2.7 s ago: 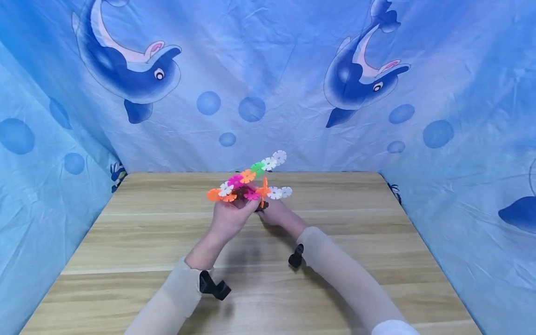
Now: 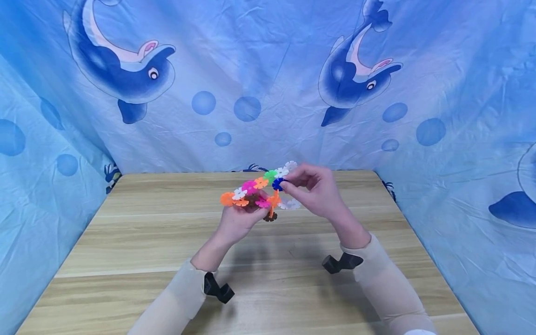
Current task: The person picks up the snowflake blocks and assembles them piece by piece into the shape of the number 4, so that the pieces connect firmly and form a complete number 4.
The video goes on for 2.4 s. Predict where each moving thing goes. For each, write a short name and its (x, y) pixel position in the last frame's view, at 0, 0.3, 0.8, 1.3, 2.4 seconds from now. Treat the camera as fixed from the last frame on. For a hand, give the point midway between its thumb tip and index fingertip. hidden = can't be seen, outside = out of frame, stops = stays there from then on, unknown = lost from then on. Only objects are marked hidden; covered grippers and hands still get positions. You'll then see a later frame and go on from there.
multicolored snowflake block assembly: (262, 203) (264, 205) (259, 198) (269, 202) (266, 225)
blue snowflake block: (279, 184) (280, 188) (271, 174) (280, 181) (275, 212)
left hand: (265, 202) (267, 203) (261, 195) (248, 189) (250, 216)
right hand: (279, 186) (279, 190) (279, 199) (288, 204) (279, 227)

